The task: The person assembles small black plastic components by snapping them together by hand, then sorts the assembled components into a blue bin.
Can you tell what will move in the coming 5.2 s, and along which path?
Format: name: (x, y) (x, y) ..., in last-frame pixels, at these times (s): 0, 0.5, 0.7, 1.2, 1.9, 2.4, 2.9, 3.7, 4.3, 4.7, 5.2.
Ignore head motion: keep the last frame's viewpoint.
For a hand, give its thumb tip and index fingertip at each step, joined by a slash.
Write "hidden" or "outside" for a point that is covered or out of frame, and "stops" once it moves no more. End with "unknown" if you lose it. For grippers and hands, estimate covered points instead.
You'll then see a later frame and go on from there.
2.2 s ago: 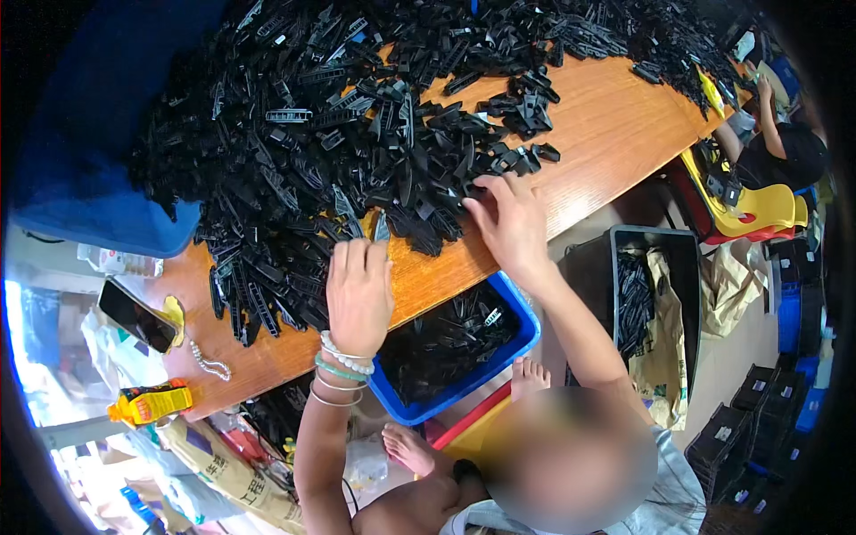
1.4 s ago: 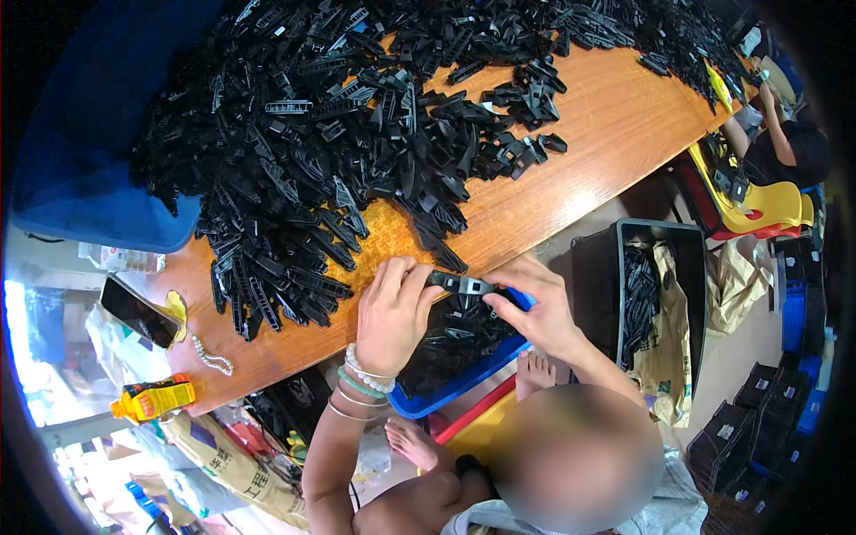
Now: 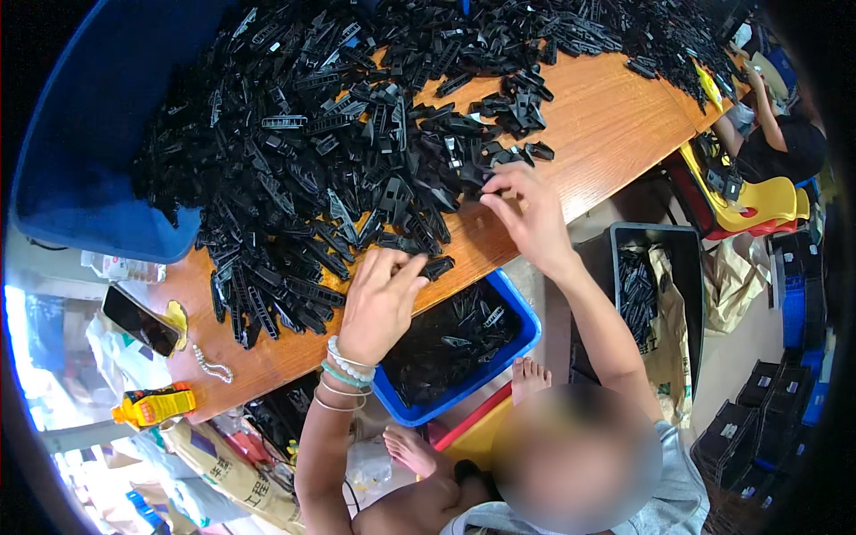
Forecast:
long black plastic clip body: (431, 269) (431, 290) (428, 290) (432, 294) hidden hidden hidden hidden hidden hidden hidden
short black plastic clip cap: (477, 182) (476, 257) (457, 287) (460, 292) hidden hidden hidden hidden hidden hidden hidden
long black plastic clip body: hidden hidden hidden hidden (398, 251) (425, 293) (423, 291) hidden hidden hidden hidden
short black plastic clip cap: hidden hidden hidden hidden (492, 209) (461, 280) (449, 283) hidden hidden hidden hidden
long black plastic clip body: hidden hidden hidden hidden hidden hidden hidden (414, 230) (424, 284) (426, 297) (424, 299)
short black plastic clip cap: hidden hidden hidden hidden hidden hidden hidden (466, 199) (469, 254) (460, 294) (446, 297)
left hand: (422, 282)/(421, 260) (416, 302)/(408, 282) (414, 303)/(407, 284) (419, 304)/(416, 286) (425, 280)/(408, 265) (411, 307)/(402, 292) (413, 304)/(406, 288) (423, 272)/(437, 243) (398, 297)/(388, 274) (406, 309)/(405, 286) (423, 312)/(413, 285)
right hand: (486, 195)/(487, 187) (478, 263)/(462, 241) (465, 298)/(460, 271) (469, 303)/(463, 278) (496, 220)/(504, 210) (461, 297)/(458, 273) (462, 292)/(453, 269) (448, 195)/(459, 193) (477, 261)/(480, 238) (471, 305)/(472, 283) (453, 310)/(457, 290)

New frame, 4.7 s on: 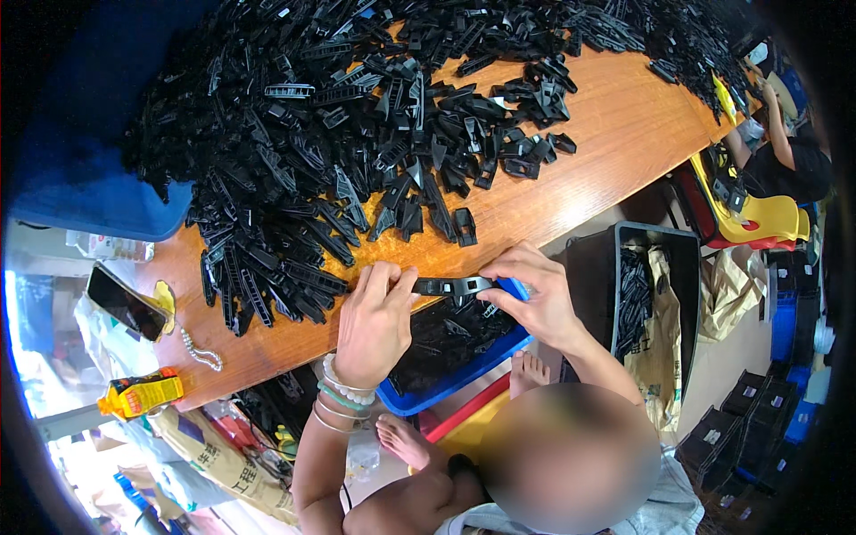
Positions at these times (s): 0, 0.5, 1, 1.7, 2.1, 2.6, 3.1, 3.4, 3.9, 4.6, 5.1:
long black plastic clip body: hidden hidden (426, 217) (450, 272) (431, 277) (432, 283) hidden hidden hidden hidden hidden
short black plastic clip cap: (464, 226) (464, 226) (483, 227) (482, 253) (472, 268) (449, 276) hidden hidden hidden hidden hidden
long black plastic clip body: hidden hidden hidden (348, 197) (348, 197) (348, 197) (347, 191) (343, 188) (426, 264) hidden hidden
short black plastic clip cap: hidden hidden hidden (404, 232) (404, 232) (404, 232) (416, 239) (489, 209) (476, 216) hidden hidden
short black plastic clip cap: hidden hidden hidden hidden hidden hidden hidden hidden (412, 211) (412, 211) (473, 203)
left hand: (411, 298)/(411, 273) (429, 302)/(421, 273) (468, 237)/(445, 232) (445, 317)/(448, 283) (444, 311)/(442, 285) (431, 294)/(425, 274) (382, 223)/(376, 216) (362, 216)/(357, 216) (401, 278)/(397, 263) (410, 289)/(394, 273) (351, 189)/(340, 194)
right hand: (480, 296)/(482, 274) (460, 301)/(467, 280) (483, 239)/(487, 224) (489, 267)/(488, 244) (487, 279)/(483, 255) (465, 287)/(453, 264) (428, 244)/(426, 230) (498, 201)/(479, 186) (475, 232)/(471, 195) (459, 301)/(442, 265) (473, 207)/(466, 184)

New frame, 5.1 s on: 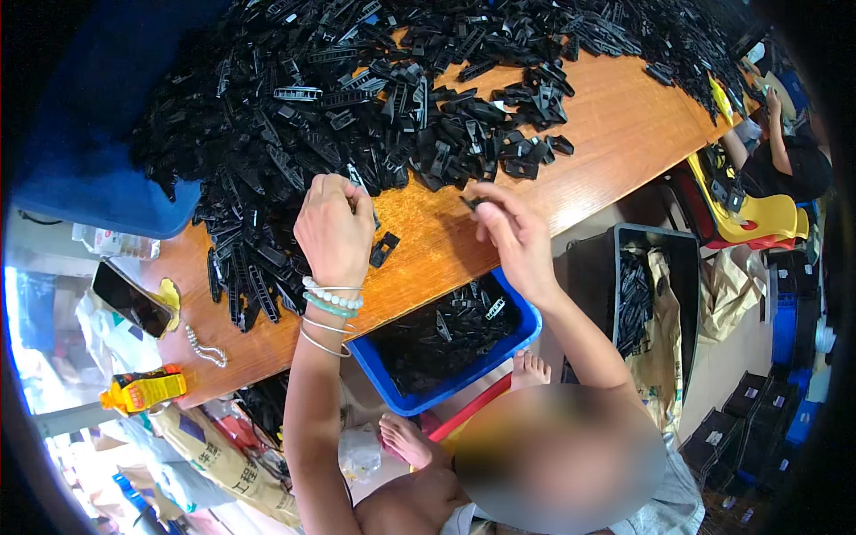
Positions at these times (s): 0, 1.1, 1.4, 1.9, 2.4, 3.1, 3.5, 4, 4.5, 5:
long black plastic clip body: (356, 183) (451, 245) (449, 248) hidden hidden hidden hidden hidden hidden hidden
short black plastic clip cap: (475, 203) (483, 244) (468, 245) hidden hidden hidden hidden hidden hidden hidden
long black plastic clip body: hidden hidden hidden (347, 224) (415, 236) (433, 258) hidden hidden hidden hidden
short black plastic clip cap: (384, 249) hidden hidden (387, 256) (493, 225) (452, 244) hidden hidden hidden hidden
long black plastic clip body: hidden hidden hidden hidden hidden hidden hidden (411, 241) (423, 260) (426, 264)
short black plastic clip cap: hidden hidden hidden hidden hidden hidden hidden (480, 184) (449, 245) (442, 254)
left hand: (357, 190)/(347, 196) (436, 256)/(435, 237) (449, 260)/(447, 238) (350, 237)/(357, 219) (425, 277)/(424, 252) (416, 272)/(419, 254) (400, 191)/(401, 151) (409, 265)/(396, 267) (410, 275)/(406, 257) (415, 278)/(415, 259)
right hand: (475, 207)/(468, 186) (489, 258)/(490, 236) (476, 256)/(475, 235) (393, 271)/(376, 247) (502, 240)/(502, 218) (462, 252)/(448, 232) (446, 199)/(450, 173) (491, 188)/(477, 163) (456, 254)/(445, 232) (458, 260)/(444, 244)

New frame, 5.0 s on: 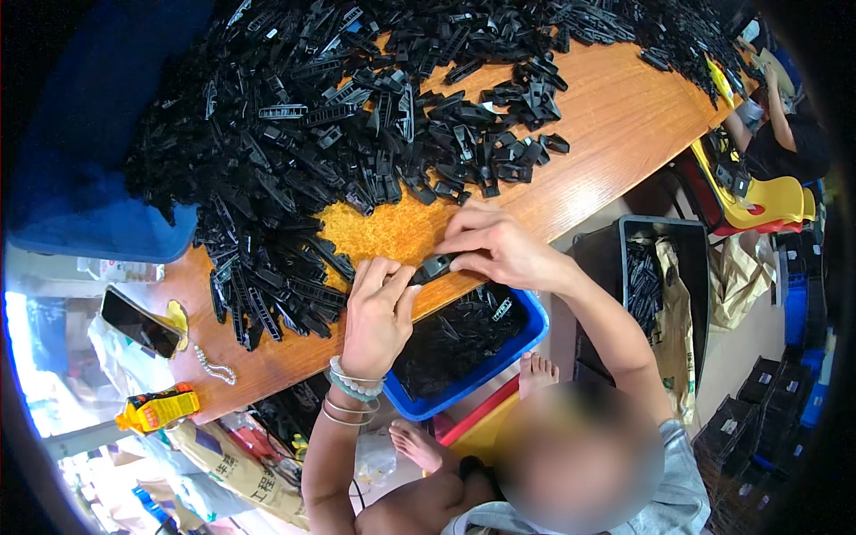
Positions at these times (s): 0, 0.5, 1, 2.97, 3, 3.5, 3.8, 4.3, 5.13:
long black plastic clip body: hidden hidden hidden (413, 216) (422, 222) (435, 242) (436, 243) hidden hidden
short black plastic clip cap: hidden hidden hidden (458, 213) (459, 213) (462, 254) (467, 255) hidden hidden
left hand: (413, 288)/(411, 271) (426, 291)/(421, 273) (370, 221)/(378, 199) (417, 239)/(420, 211) (428, 246)/(429, 218) (428, 251)/(422, 238) (427, 250)/(426, 238) (394, 213)/(399, 190) (428, 275)/(432, 250)
right hand: (454, 269)/(439, 253) (459, 283)/(443, 266) (429, 196)/(428, 181) (459, 226)/(455, 196) (458, 229)/(455, 198) (466, 270)/(469, 246) (475, 272)/(479, 251) (466, 319)/(456, 293) (489, 230)/(478, 209)

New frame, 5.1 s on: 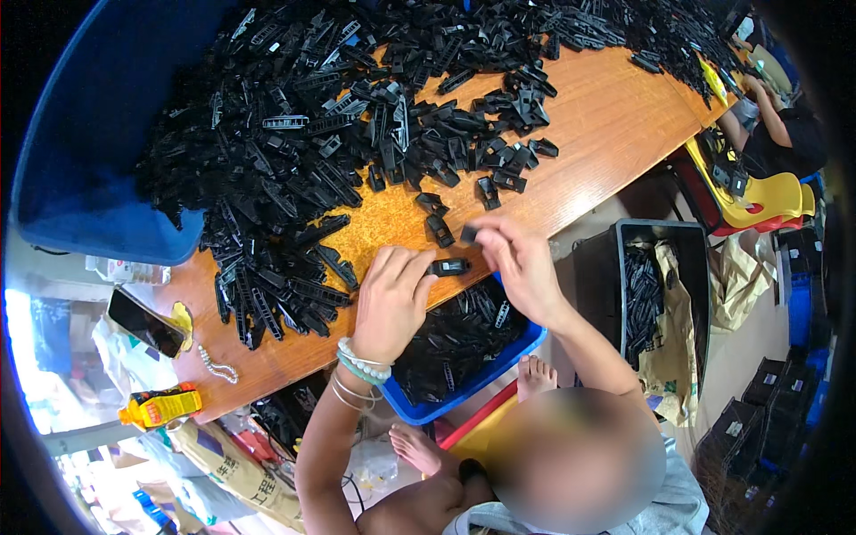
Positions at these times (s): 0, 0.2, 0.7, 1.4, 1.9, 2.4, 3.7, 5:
short black plastic clip cap: (471, 234) (462, 268) (473, 276) hidden hidden hidden hidden hidden
long black plastic clip body: (337, 265) (337, 265) (337, 265) (335, 261) (411, 278) (413, 281) hidden hidden
short black plastic clip cap: (439, 230) (439, 230) (439, 230) (441, 231) (463, 236) (431, 275) hidden hidden
long black plastic clip body: hidden hidden (325, 227) (325, 227) (325, 227) (325, 227) (403, 261) hidden
short black plastic clip cap: (431, 203) (431, 203) (431, 203) (431, 203) (431, 203) (431, 203) (428, 250) hidden
left hand: (423, 278)/(426, 253) (423, 283)/(418, 260) (426, 289)/(424, 269) (371, 285)/(370, 263) (402, 292)/(389, 270) (410, 295)/(406, 279) (391, 273)/(387, 258) (422, 294)/(407, 276)
right hand: (480, 232)/(470, 213) (469, 279)/(458, 249) (479, 286)/(472, 261) (426, 248)/(441, 225) (475, 243)/(469, 219) (443, 286)/(431, 266) (441, 261)/(429, 239) (465, 247)/(460, 226)

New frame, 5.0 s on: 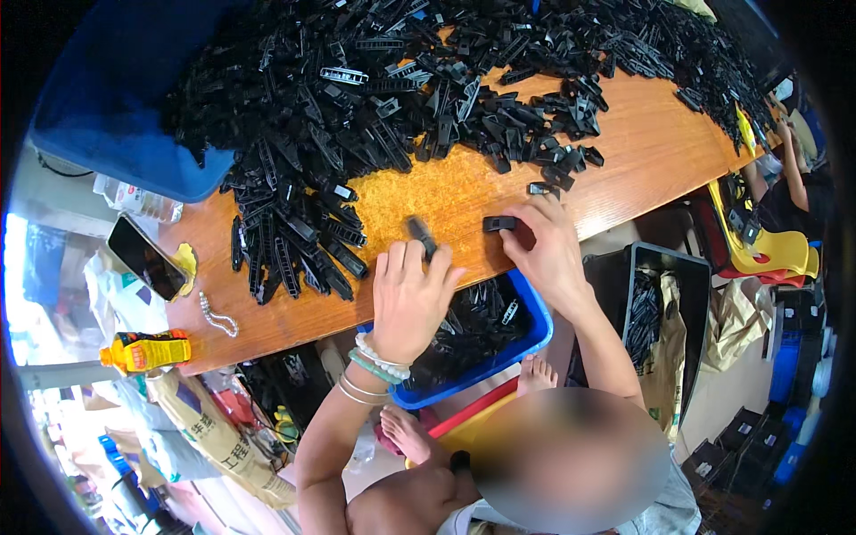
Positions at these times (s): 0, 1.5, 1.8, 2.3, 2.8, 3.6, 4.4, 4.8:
long black plastic clip body: hidden hidden hidden (378, 263) (440, 270) hidden hidden hidden
short black plastic clip cap: hidden hidden (514, 191) (466, 214) (477, 254) hidden hidden hidden
long black plastic clip body: hidden hidden hidden (400, 245) (400, 245) (440, 201) (453, 251) hidden
short black plastic clip cap: hidden hidden hidden (486, 189) (486, 189) (482, 193) (472, 247) hidden
long black plastic clip body: hidden hidden hidden hidden (385, 218) (385, 218) (385, 218) (408, 214)
left hand: (453, 272)/(441, 251) (279, 257)/(249, 232) (336, 237)/(276, 216) (429, 290)/(411, 273) (416, 282)/(417, 261) (432, 231)/(424, 217) (444, 260)/(443, 242) (400, 227)/(401, 212)
right hand: (502, 234)/(501, 212) (507, 244)/(506, 218) (523, 208)/(522, 185) (471, 230)/(465, 204) (488, 265)/(480, 241) (478, 206)/(479, 180) (485, 268)/(476, 246) (484, 172)/(494, 161)

